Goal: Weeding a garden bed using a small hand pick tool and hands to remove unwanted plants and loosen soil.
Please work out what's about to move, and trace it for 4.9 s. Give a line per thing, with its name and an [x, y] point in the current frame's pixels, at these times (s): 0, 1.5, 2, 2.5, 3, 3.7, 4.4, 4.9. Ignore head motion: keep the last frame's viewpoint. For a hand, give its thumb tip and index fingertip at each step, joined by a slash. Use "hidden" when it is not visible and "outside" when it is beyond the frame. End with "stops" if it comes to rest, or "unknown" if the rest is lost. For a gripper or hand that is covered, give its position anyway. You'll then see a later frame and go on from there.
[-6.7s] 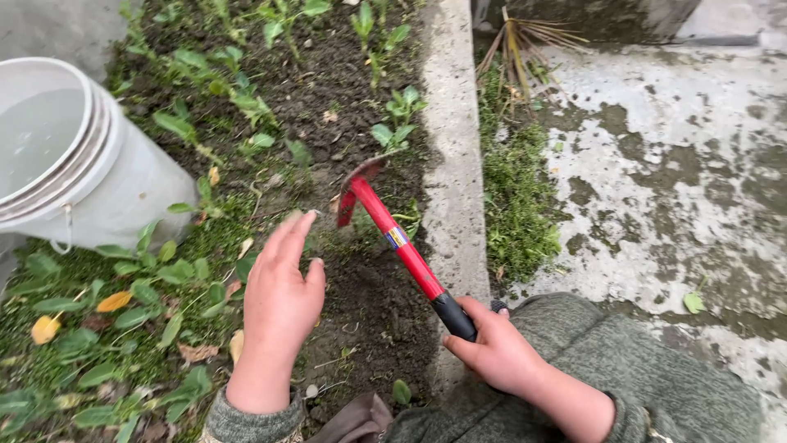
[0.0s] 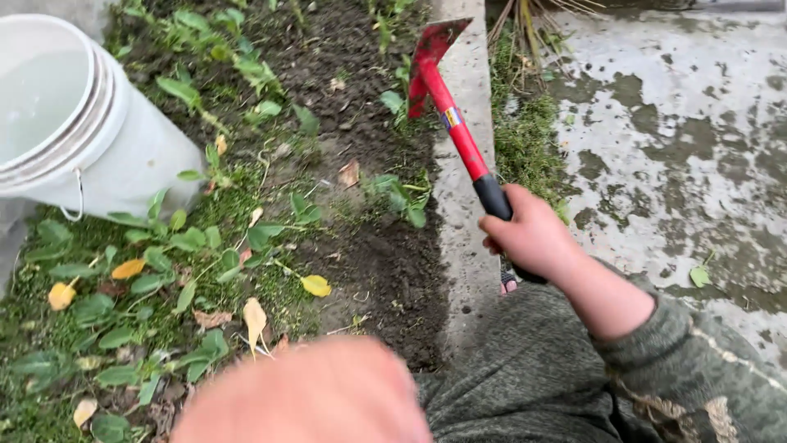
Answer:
red hand pick with black grip: [457, 127] [376, 278] [381, 286] [397, 263] [395, 267] [397, 267] [513, 201] [644, 222]
small yellow leaf: [316, 285] [316, 285] [316, 285] [316, 285] [316, 285] [326, 257] [403, 198] [524, 141]
left hand: outside [290, 282]/[302, 266] [283, 288]/[294, 271] [292, 280]/[299, 272] [293, 271]/[295, 269] [291, 265]/[293, 265] [406, 242]/[407, 245] [543, 174]/[522, 146]
right hand: [486, 223]/[488, 212] [429, 321]/[437, 306] [446, 335]/[453, 316] [454, 319]/[460, 303] [452, 321]/[459, 303] [454, 321]/[461, 305] [522, 293]/[521, 295] [605, 276]/[600, 287]

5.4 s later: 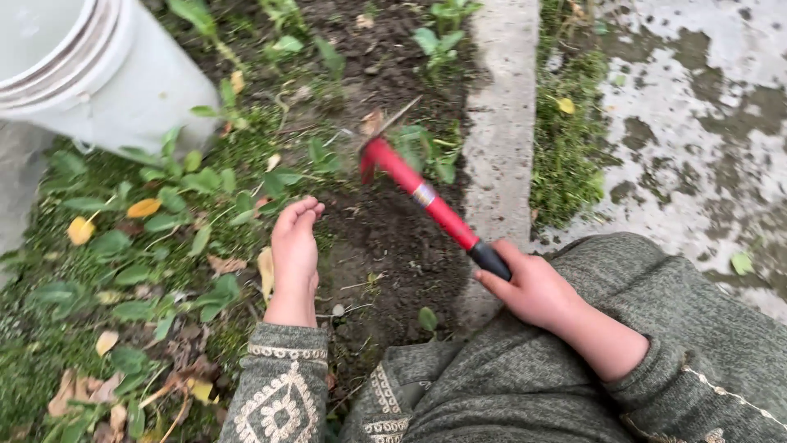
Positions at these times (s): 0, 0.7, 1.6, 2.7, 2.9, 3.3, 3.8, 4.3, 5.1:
red hand pick with black grip: [428, 199] [381, 235] [364, 239] [271, 233] [290, 235] [298, 238] [318, 228] [326, 248] [350, 224]
left hand: [309, 214]/[314, 200] [235, 240]/[250, 222] [226, 248]/[239, 231] [193, 237]/[227, 221] [188, 238]/[228, 219] [193, 234]/[231, 218] [192, 233]/[230, 215] [198, 230]/[233, 214] [242, 223]/[248, 219]
right hand: [480, 278]/[485, 257] [456, 287]/[457, 263] [427, 287]/[434, 268] [345, 274]/[355, 252] [350, 277]/[365, 258] [370, 281]/[386, 262] [387, 275]/[404, 259] [397, 288]/[410, 271] [419, 278]/[427, 256]

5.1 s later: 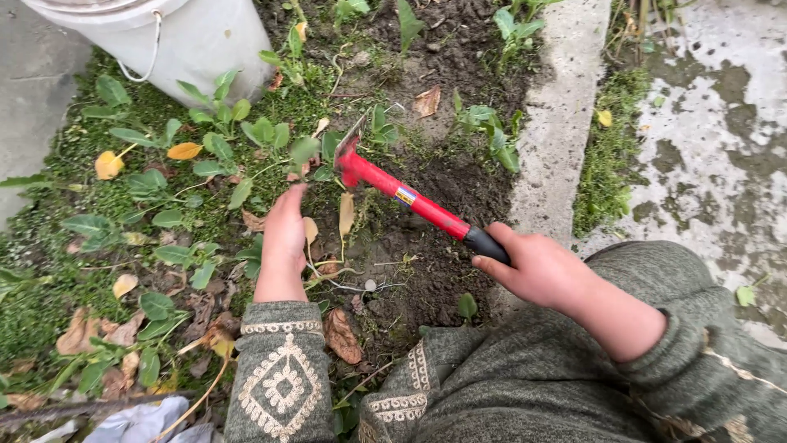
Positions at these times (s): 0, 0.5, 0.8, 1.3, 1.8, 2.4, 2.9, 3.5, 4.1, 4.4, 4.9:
red hand pick with black grip: [412, 199] [451, 205] [463, 203] [470, 203] [476, 197] [564, 166] [776, 236] [637, 171] [480, 210] [505, 199] [498, 204]
long wilted tan leaf: [347, 213] [373, 202] [384, 195] [369, 195] [367, 173] [409, 150] [593, 108] [582, 136] [572, 158] stops
left hand: [302, 182]/[300, 180] [330, 260]/[320, 262] [383, 246]/[366, 230] [378, 213]/[378, 217] [421, 190]/[408, 182] [445, 164]/[443, 166] [662, 157]/[646, 135] [494, 128]/[495, 108] [373, 244]/[364, 229] [363, 220]/[360, 217] [358, 207]/[356, 202]
right hand: [481, 264]/[486, 243] [505, 277]/[511, 255] [515, 280]/[518, 257] [523, 286]/[524, 264] [524, 283]/[523, 264] [571, 268]/[565, 257] [717, 277]/[691, 278] [614, 261]/[605, 258] [532, 292]/[528, 272] [546, 286]/[540, 270] [543, 287]/[537, 272]

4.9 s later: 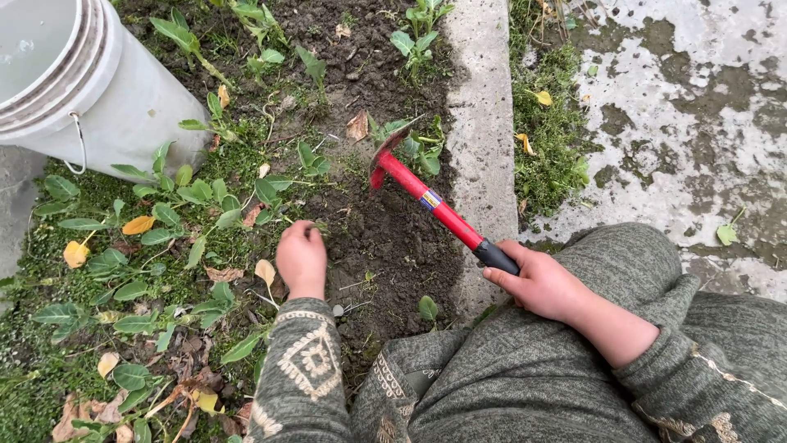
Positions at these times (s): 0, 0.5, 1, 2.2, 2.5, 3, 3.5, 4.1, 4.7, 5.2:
red hand pick with black grip: [433, 203] [428, 205] [427, 205] [432, 199] [489, 158] [695, 167] [594, 138] [325, 243] [325, 257] [322, 231]
small green weed sprig: hidden hidden hidden [321, 227] [399, 191] hidden hidden hidden hidden hidden
left hand: [318, 235]/[316, 231] [319, 262]/[314, 252] [313, 244]/[294, 236] [333, 229]/[330, 229] [405, 202]/[400, 198] [560, 118]/[567, 101] [474, 131]/[474, 100] [230, 260]/[243, 250] [209, 266]/[243, 244] [213, 261]/[249, 237]
right hand: [490, 272]/[486, 258] [487, 273]/[483, 258] [486, 273]/[483, 259] [489, 268]/[486, 254] [521, 253]/[517, 234] [648, 226]/[631, 228] [573, 226]/[566, 223] [412, 293]/[406, 262] [399, 293]/[403, 276] [404, 283]/[407, 255]

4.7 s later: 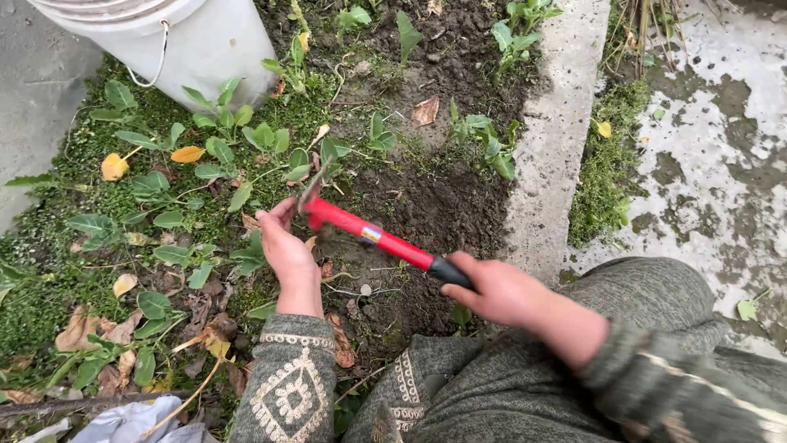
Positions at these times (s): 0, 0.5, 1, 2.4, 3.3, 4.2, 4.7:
red hand pick with black grip: [375, 236] [382, 209] [394, 200] [467, 165] [426, 138] [444, 78] [450, 157]
left hand: [258, 216]/[292, 202] [261, 212]/[299, 195] [260, 198]/[292, 179] [378, 170]/[382, 145] [369, 171]/[356, 148] [374, 170]/[357, 148] [376, 178]/[364, 153]
right hand: [446, 291]/[448, 274] [458, 283]/[461, 254] [462, 274]/[468, 246] [502, 253]/[511, 237] [452, 210]/[463, 197] [465, 188]/[481, 173] [491, 253]/[501, 232]

